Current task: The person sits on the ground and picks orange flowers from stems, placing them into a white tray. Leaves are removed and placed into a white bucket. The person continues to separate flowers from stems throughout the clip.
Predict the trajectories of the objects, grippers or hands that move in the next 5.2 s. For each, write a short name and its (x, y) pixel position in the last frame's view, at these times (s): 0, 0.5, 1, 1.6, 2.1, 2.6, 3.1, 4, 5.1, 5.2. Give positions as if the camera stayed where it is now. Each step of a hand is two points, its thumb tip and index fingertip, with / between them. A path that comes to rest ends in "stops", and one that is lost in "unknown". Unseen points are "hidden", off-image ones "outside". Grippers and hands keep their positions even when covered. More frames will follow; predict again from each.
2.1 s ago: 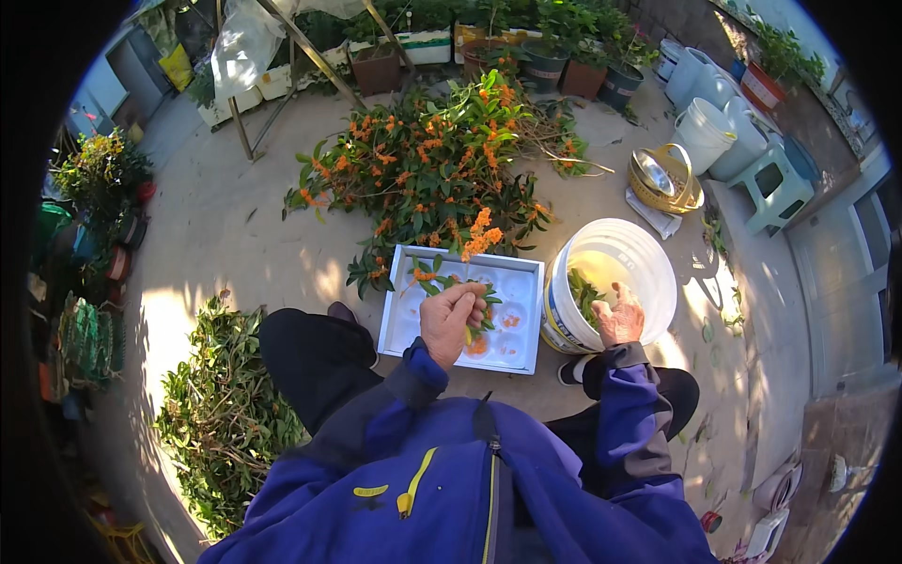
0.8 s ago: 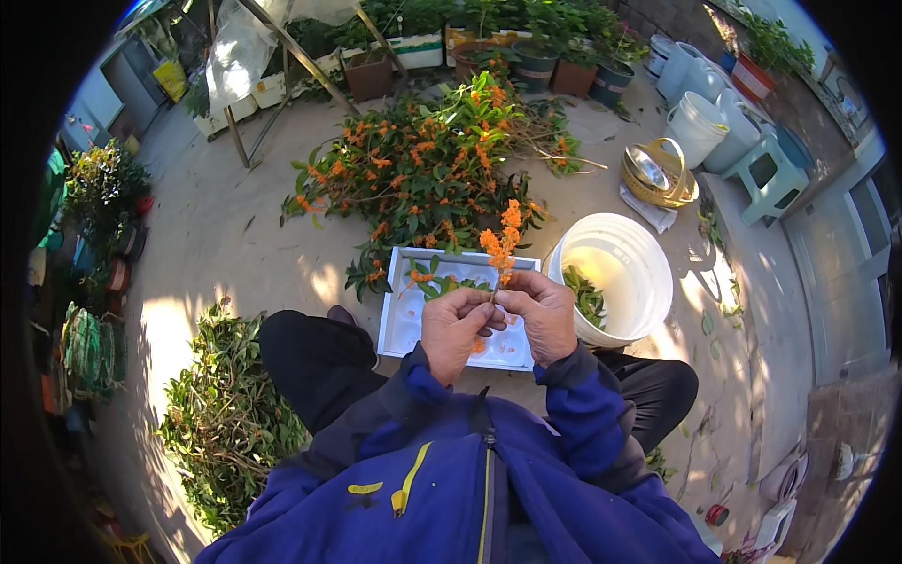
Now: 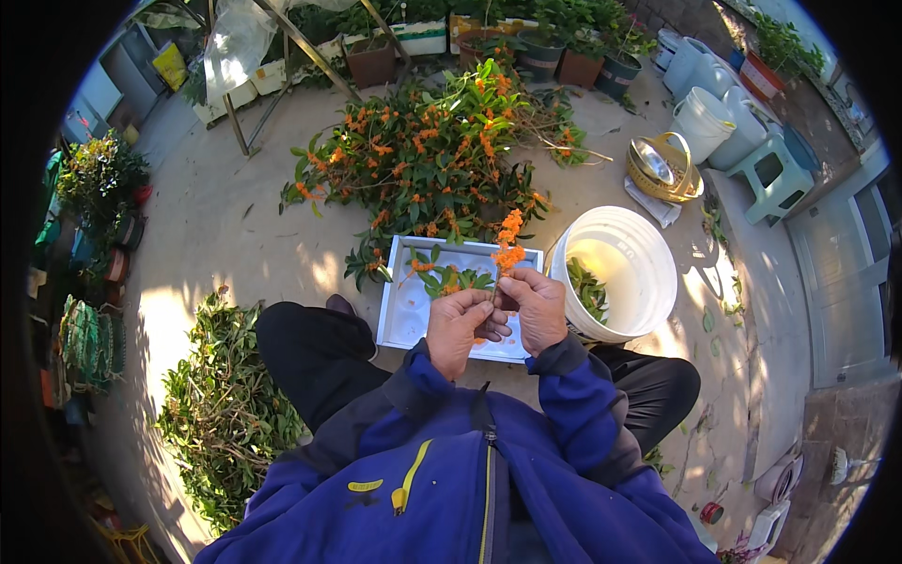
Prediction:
thin stem with orange flower clusters: (505, 262) (459, 252) (481, 260) (479, 273) (476, 270) (483, 276) (471, 271) (482, 275) (475, 275) (472, 274)
left hand: (487, 301)/(499, 303) (449, 287)/(461, 286) (467, 301)/(476, 299) (483, 301)/(486, 302) (479, 299)/(480, 299) (479, 300)/(486, 303) (474, 294)/(475, 301) (473, 300)/(467, 296) (476, 295)/(478, 298) (477, 295)/(477, 299)
right hand: (506, 279)/(501, 281) (516, 300)/(515, 294) (498, 263)/(489, 259) (488, 277)/(486, 282) (496, 271)/(489, 273) (495, 276)/(491, 281) (493, 280)/(489, 282) (486, 276)/(482, 283) (492, 285)/(491, 283) (491, 287)/(486, 285)

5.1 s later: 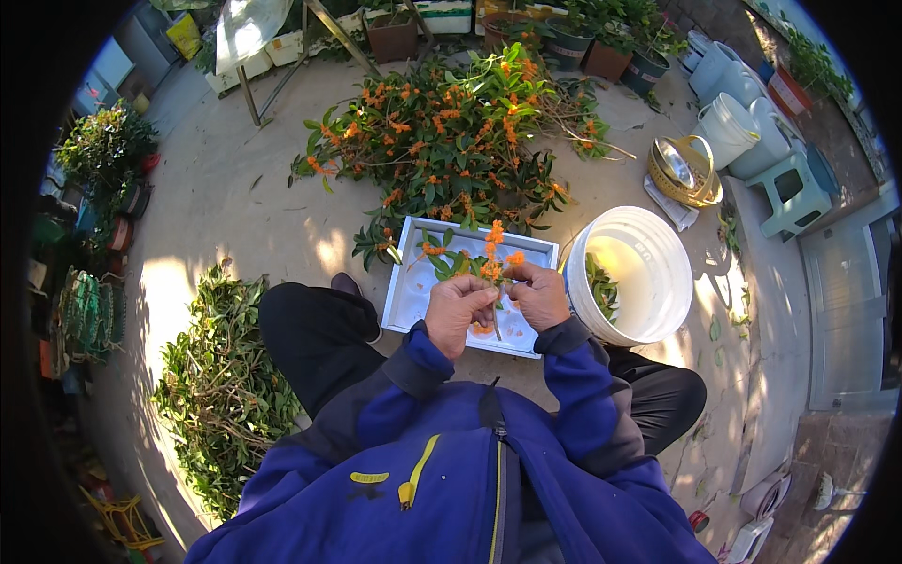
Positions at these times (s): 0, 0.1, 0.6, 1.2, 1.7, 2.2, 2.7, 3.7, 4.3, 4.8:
thin stem with orange flower clusters: (492, 269) (489, 268) (487, 268) (494, 266) (499, 269) (503, 275) (492, 264) (500, 297) (477, 276) (479, 259)
left hand: (492, 290)/(494, 294) (493, 291)/(493, 294) (491, 293)/(492, 294) (490, 298)/(486, 298) (491, 300)/(487, 297) (495, 301)/(500, 306) (490, 296)/(492, 297) (495, 306)/(489, 306) (485, 286)/(486, 288) (469, 281)/(486, 277)
right hand: (508, 280)/(507, 277) (507, 283)/(502, 280) (501, 278)/(497, 271) (509, 265)/(509, 257) (518, 262)/(515, 264) (517, 265)/(511, 267) (517, 288)/(513, 278) (506, 303)/(499, 303) (522, 282)/(524, 297) (524, 291)/(527, 286)

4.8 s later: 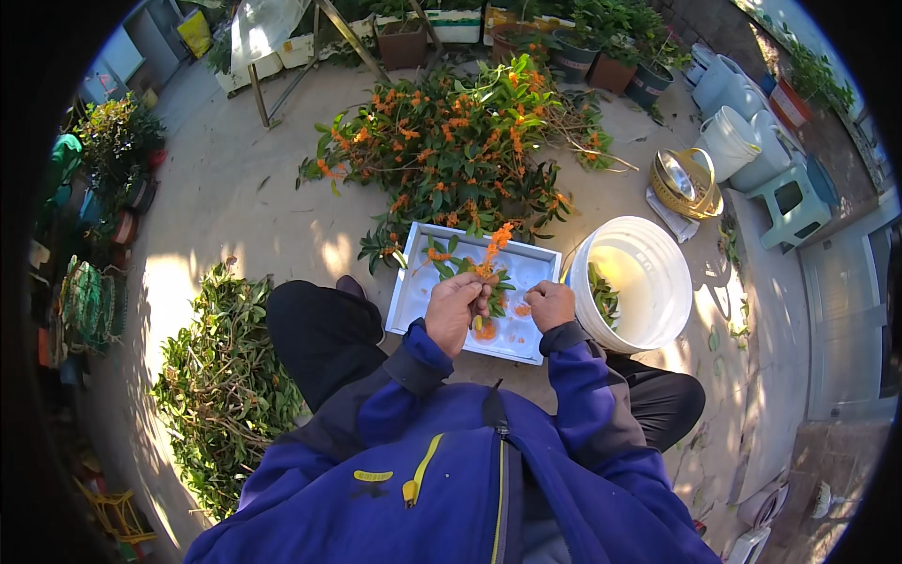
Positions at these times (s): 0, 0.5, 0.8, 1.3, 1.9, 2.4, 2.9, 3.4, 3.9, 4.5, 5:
thin stem with orange flower clusters: (488, 262) (510, 270) (510, 271) (509, 270) (502, 266) (499, 265) (509, 276) (515, 285) (507, 281) (506, 278) (516, 281)
left hand: (477, 283)/(493, 280) (497, 291)/(498, 286) (499, 292)/(498, 291) (497, 293)/(497, 293) (487, 284)/(493, 288) (482, 282)/(489, 288) (489, 289)/(495, 291) (493, 300)/(499, 308) (489, 297)/(495, 304) (489, 296)/(496, 302) (504, 302)/(508, 302)
right hand: (528, 297)/(532, 292) (504, 289)/(504, 279) (508, 285)/(505, 283) (509, 285)/(503, 285) (510, 282)/(506, 282) (509, 277)/(504, 268) (515, 272)/(506, 277) (513, 292)/(511, 293) (512, 298)/(508, 296) (509, 291)/(503, 289) (518, 275)/(515, 277)

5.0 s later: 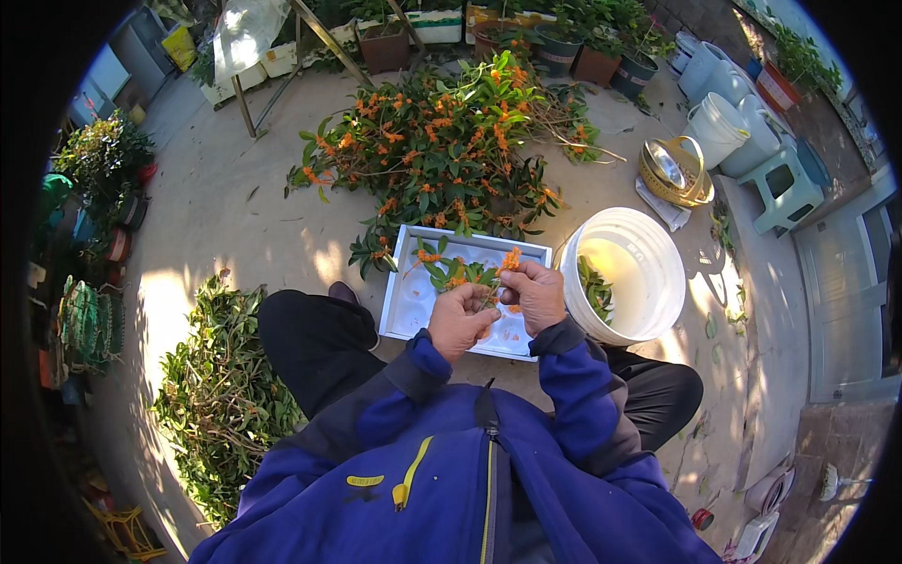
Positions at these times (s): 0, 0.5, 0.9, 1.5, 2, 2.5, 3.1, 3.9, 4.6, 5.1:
thin stem with orange flower clusters: (503, 279) (493, 283) (491, 281) (491, 276) (504, 280) (527, 295) (491, 268) (497, 275) (485, 279) (494, 275)
left hand: (492, 301)/(496, 300) (479, 297)/(491, 302) (478, 297)/(489, 303) (479, 295)/(480, 300) (489, 301)/(493, 308) (507, 321)/(523, 327) (477, 291)/(477, 279) (477, 293)/(475, 281) (470, 291)/(476, 298) (472, 288)/(471, 284)
right hand: (505, 273)/(502, 275) (510, 276)/(506, 276) (509, 276)/(501, 269) (498, 281)/(496, 282) (514, 268)/(508, 267) (543, 283)/(534, 283) (509, 282)/(504, 274) (502, 269)/(500, 272) (502, 302)/(504, 291) (513, 266)/(508, 268)

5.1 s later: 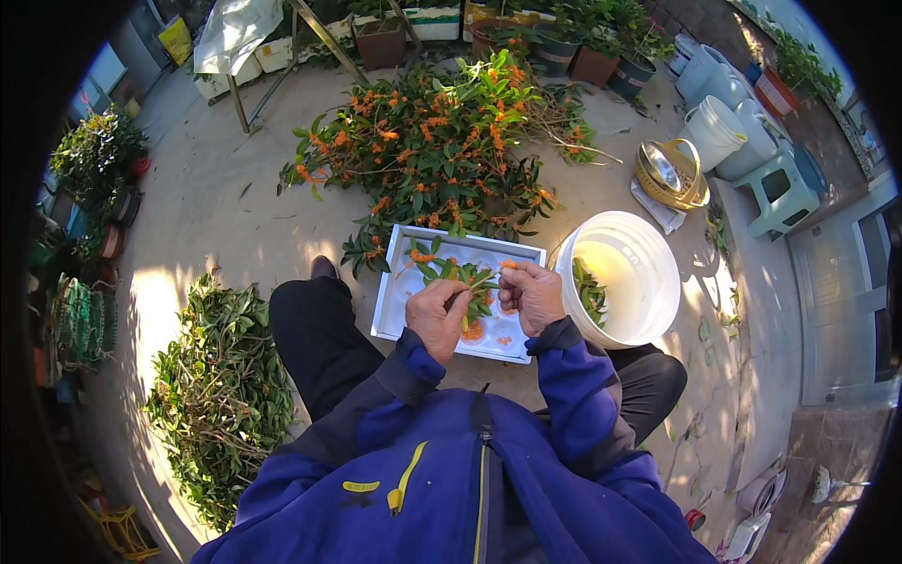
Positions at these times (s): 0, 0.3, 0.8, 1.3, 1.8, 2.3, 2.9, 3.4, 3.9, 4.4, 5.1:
thin stem with orange flower clusters: (488, 279) (486, 283) (482, 287) (489, 284) (490, 280) (497, 305) (483, 297) (528, 287) (607, 299) hidden hidden
left hand: (466, 293)/(465, 288) (464, 297)/(471, 303) (462, 301)/(468, 310) (472, 301)/(474, 307) (466, 299)/(465, 300) (475, 302)/(478, 292) (470, 302)/(473, 305) (467, 273)/(469, 274) (432, 291)/(426, 301) (448, 319)/(445, 322) (467, 305)/(468, 310)
right hand: (507, 270)/(503, 272) (504, 279)/(501, 282) (499, 276)/(493, 276) (504, 279)/(500, 283) (508, 280)/(504, 275) (527, 313)/(523, 319) (506, 304)/(503, 300) (575, 287)/(572, 288) (644, 293)/(649, 284) (593, 293)/(598, 272) (565, 316)/(569, 300)

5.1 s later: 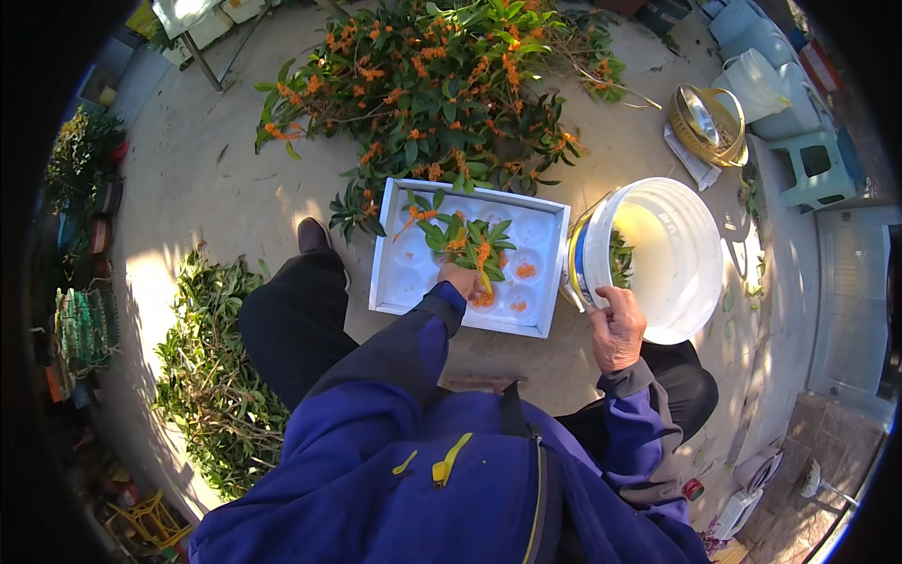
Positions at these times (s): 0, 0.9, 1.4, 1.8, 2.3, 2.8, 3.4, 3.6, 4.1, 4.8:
leafy sprig with orange flowers: (479, 251) (508, 242) (486, 239) (484, 242) (484, 242) (484, 242) (484, 242) (489, 244) (489, 236) (504, 246)
small yellowish leaf: hidden hidden hidden (573, 328) (764, 330) hidden hidden hidden hidden hidden
left hand: (477, 271)/(478, 276) (487, 304)/(493, 291) (451, 284)/(479, 278) (421, 262)/(432, 263) (446, 238)/(454, 241) (469, 202)/(465, 188) (495, 203)/(494, 199) (487, 210)/(488, 210) (456, 211)/(455, 212) (458, 281)/(460, 270)
right hand: (595, 312)/(602, 293) (521, 312)/(533, 305) (508, 343)/(515, 342) (579, 326)/(581, 322) (768, 333)/(766, 328) (641, 290)/(642, 282) (633, 279)/(634, 275) (641, 290)/(643, 284) (645, 291)/(646, 287) (543, 288)/(532, 295)

